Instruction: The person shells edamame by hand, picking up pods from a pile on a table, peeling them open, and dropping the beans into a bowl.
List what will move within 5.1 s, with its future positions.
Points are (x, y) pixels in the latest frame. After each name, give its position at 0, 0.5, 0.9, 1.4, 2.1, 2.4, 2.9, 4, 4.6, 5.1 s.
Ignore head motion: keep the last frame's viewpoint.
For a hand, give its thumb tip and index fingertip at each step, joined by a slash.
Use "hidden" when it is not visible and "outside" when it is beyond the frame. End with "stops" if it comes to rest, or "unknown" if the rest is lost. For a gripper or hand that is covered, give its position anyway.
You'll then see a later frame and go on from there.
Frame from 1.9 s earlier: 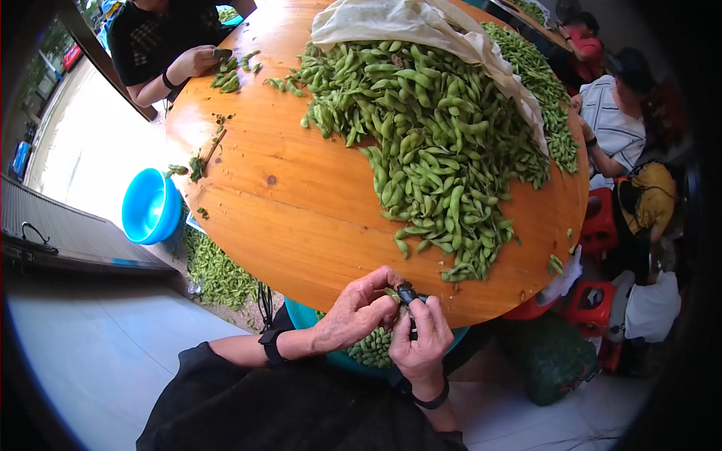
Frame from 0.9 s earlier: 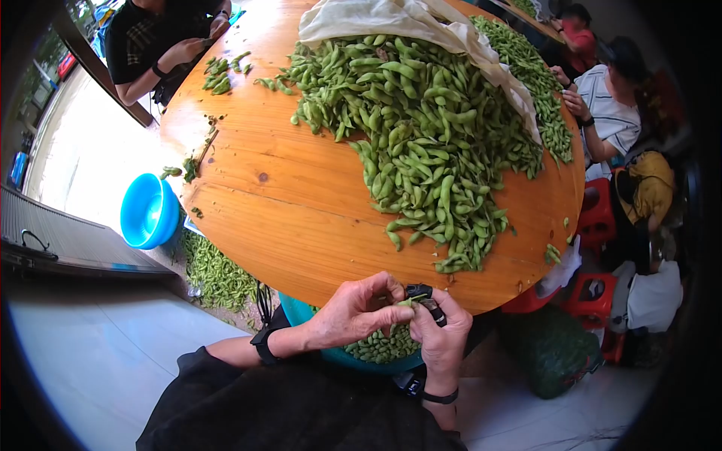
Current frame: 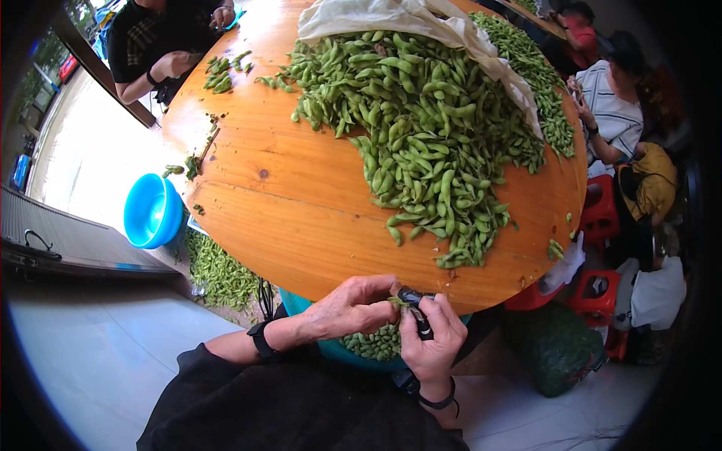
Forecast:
green edamame pod: (399, 302) (518, 328) (533, 352) hidden hidden hidden hidden hidden hidden hidden
green edamame pod: (395, 235) (395, 235) (395, 235) (395, 235) (423, 282) (417, 288) (417, 299) (405, 287) hidden hidden
green edamame pod: hidden hidden hidden hidden (401, 219) (401, 219) (401, 219) (401, 219) (411, 248) (419, 274)
left hand: (398, 308)/(401, 311) (389, 289)/(416, 320) (397, 362)/(420, 334) (320, 230)/(334, 197) (414, 283)/(414, 283) (412, 291)/(406, 286) (411, 296)/(403, 309) (397, 290)/(418, 286) (410, 250)/(418, 226) (411, 274)/(406, 273)
right hand: (406, 309)/(415, 302) (520, 332)/(527, 324) (535, 356)/(542, 352) (528, 356)/(537, 350) (445, 312)/(442, 297) (423, 302)/(416, 286) (418, 307)/(416, 298) (416, 298)/(419, 288) (529, 341)/(536, 330) (429, 300)/(423, 284)

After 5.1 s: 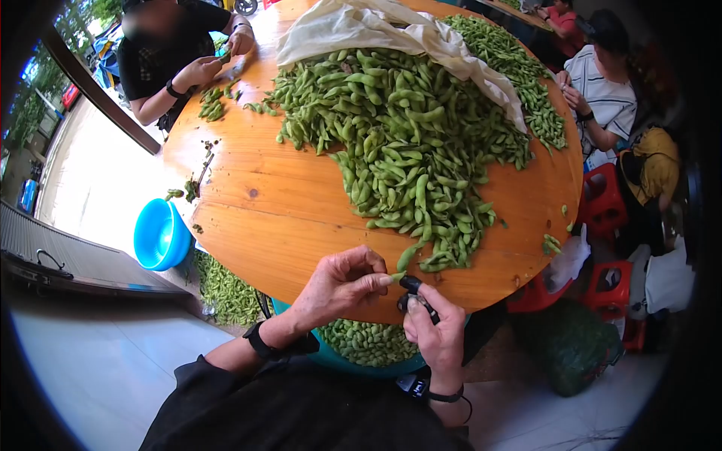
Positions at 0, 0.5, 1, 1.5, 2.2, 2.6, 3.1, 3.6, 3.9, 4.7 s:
green edamame pod: (395, 277) (391, 290) (393, 290) (446, 323) hidden hidden hidden hidden hidden hidden
green edamame pod: (407, 256) (407, 256) (407, 256) (407, 256) (409, 263) (402, 289) (396, 298) (394, 296) (387, 292) (399, 303)
left hand: (387, 278)/(384, 277) (380, 290)/(374, 289) (382, 297)/(393, 273) (386, 343)/(411, 319) (394, 271)/(396, 263) (387, 296)/(385, 289) (376, 302)/(381, 301) (385, 288)/(386, 305) (391, 294)/(395, 303) (393, 303)/(388, 303)
right hand: (410, 304)/(404, 288) (399, 298)/(390, 291) (397, 302)/(397, 294) (453, 331)/(454, 321) (442, 314)/(439, 298) (412, 297)/(402, 282) (406, 300)/(398, 290) (403, 305)/(406, 294) (401, 306)/(403, 292) (400, 306)/(402, 283)

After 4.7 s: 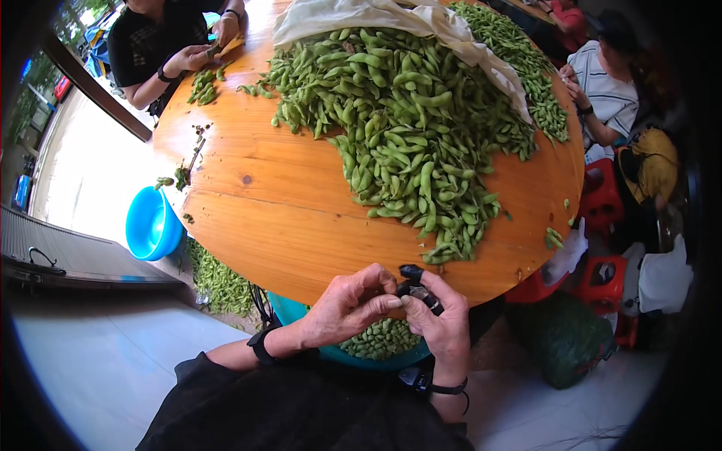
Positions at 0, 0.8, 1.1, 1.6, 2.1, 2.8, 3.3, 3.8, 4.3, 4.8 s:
green edamame pod: (403, 298) (394, 293) (395, 297) (387, 286) (389, 299) (412, 313) hidden hidden hidden hidden
small bunch of edamame pods: hidden hidden hidden hidden hidden hidden hidden (391, 225) (369, 246) (371, 251)
left hand: (397, 298)/(391, 298) (396, 305)/(386, 294) (391, 302)/(385, 302) (382, 274)/(383, 287) (381, 303)/(384, 295) (379, 320)/(387, 310) (370, 231)/(375, 208) (374, 235)/(389, 211) (348, 261)/(355, 244) (363, 245)/(367, 228)
right hand: (403, 301)/(405, 276) (404, 288)/(409, 272) (406, 286)/(396, 269) (393, 283)/(394, 262) (401, 302)/(404, 278) (432, 313)/(439, 295) (529, 333)/(533, 328) (456, 317)/(460, 304) (410, 321)/(414, 308) (414, 311)/(414, 295)

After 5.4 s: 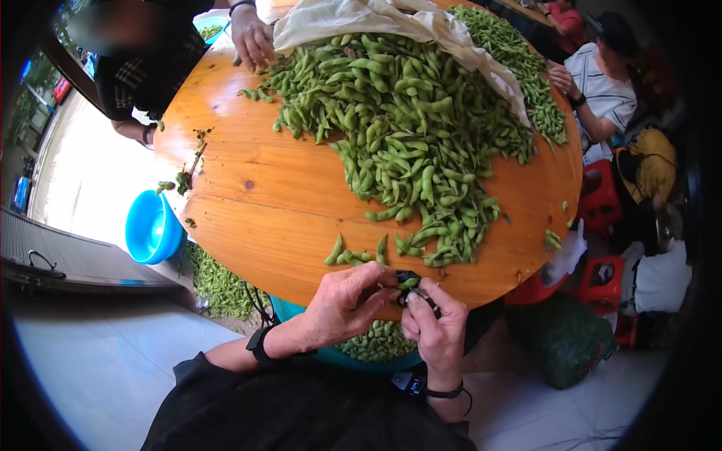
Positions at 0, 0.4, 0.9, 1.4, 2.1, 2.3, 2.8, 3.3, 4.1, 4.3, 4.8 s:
joined pair of edamame pods: (408, 284) (406, 308) (395, 329) (399, 295) (392, 278) (394, 278) (403, 280) (414, 285) (402, 285) (398, 294) (453, 310)
left hand: (387, 292)/(390, 283) (395, 313)/(404, 294) (399, 306)/(395, 309) (395, 298)/(400, 282) (385, 283)/(400, 277) (385, 280)/(402, 270) (396, 279)/(408, 284) (397, 286)/(406, 280) (399, 298)/(381, 303) (395, 304)/(383, 306) (403, 350)/(409, 337)
right hand: (410, 299)/(401, 286) (417, 312)/(408, 301) (404, 326)/(402, 322) (409, 306)/(410, 294) (406, 293)/(410, 280) (405, 292)/(412, 280) (413, 293)/(412, 283) (418, 293)/(430, 283) (413, 291)/(408, 278) (407, 301)/(409, 291) (460, 319)/(461, 288)

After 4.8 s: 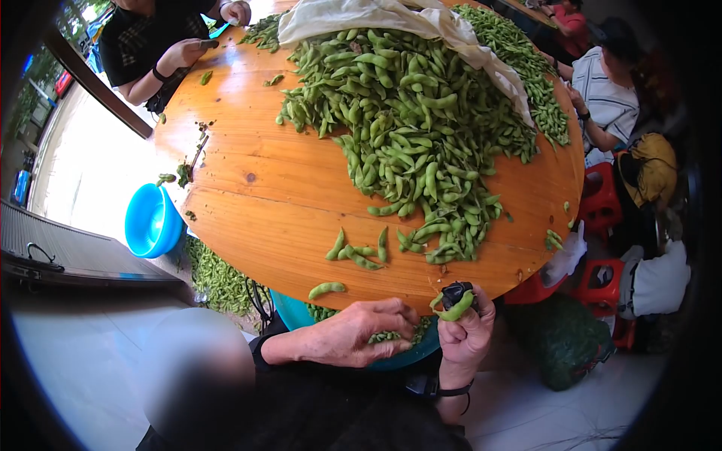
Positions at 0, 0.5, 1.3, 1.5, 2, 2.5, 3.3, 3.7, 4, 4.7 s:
joined pair of edamame pods: (455, 307) (446, 300) (417, 284) (412, 284) (409, 282) (414, 286) (412, 276) (419, 284) (417, 286) (412, 286)
left hand: (404, 346)/(410, 334) (422, 320)/(426, 304) (411, 306)/(404, 300) (402, 300)/(400, 294) (396, 298)/(395, 293) (406, 301)/(399, 285) (387, 285)/(402, 269) (408, 299)/(408, 304) (409, 303)/(403, 308) (403, 308)/(402, 287)
right hand: (462, 316)/(464, 285) (455, 305)/(456, 280) (427, 308)/(419, 293) (419, 305)/(410, 291) (416, 308)/(409, 294) (421, 304)/(412, 296) (408, 301)/(414, 286) (433, 302)/(429, 289) (422, 311)/(414, 297) (410, 312)/(410, 300)

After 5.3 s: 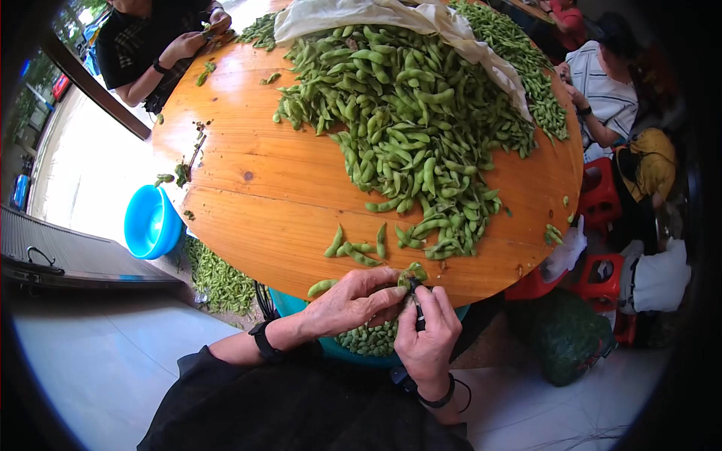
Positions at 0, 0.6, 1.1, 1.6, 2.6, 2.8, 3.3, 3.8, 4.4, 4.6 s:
joined pair of edamame pods: (411, 275) (539, 326) hidden hidden hidden hidden hidden hidden hidden hidden
curved green edamame pod: (323, 286) (323, 286) (338, 282) (367, 283) (372, 296) (368, 288) (381, 291) (378, 282) (383, 288) (378, 278)
left hand: (402, 290)/(409, 297) (360, 338)/(372, 322) (338, 291)/(338, 282) (365, 284)/(358, 286) (370, 307)/(369, 304) (364, 290)/(365, 306) (378, 308)/(367, 305) (382, 306)/(373, 308) (387, 315)/(379, 316) (377, 291)/(378, 294)
right hand: (411, 301)/(414, 290) (534, 344)/(536, 338) (475, 328)/(477, 315) (379, 300)/(371, 284) (389, 303)/(386, 296) (383, 301)/(381, 291) (390, 293)/(392, 267) (392, 314)/(388, 295) (389, 299)/(390, 290) (397, 298)/(390, 286)

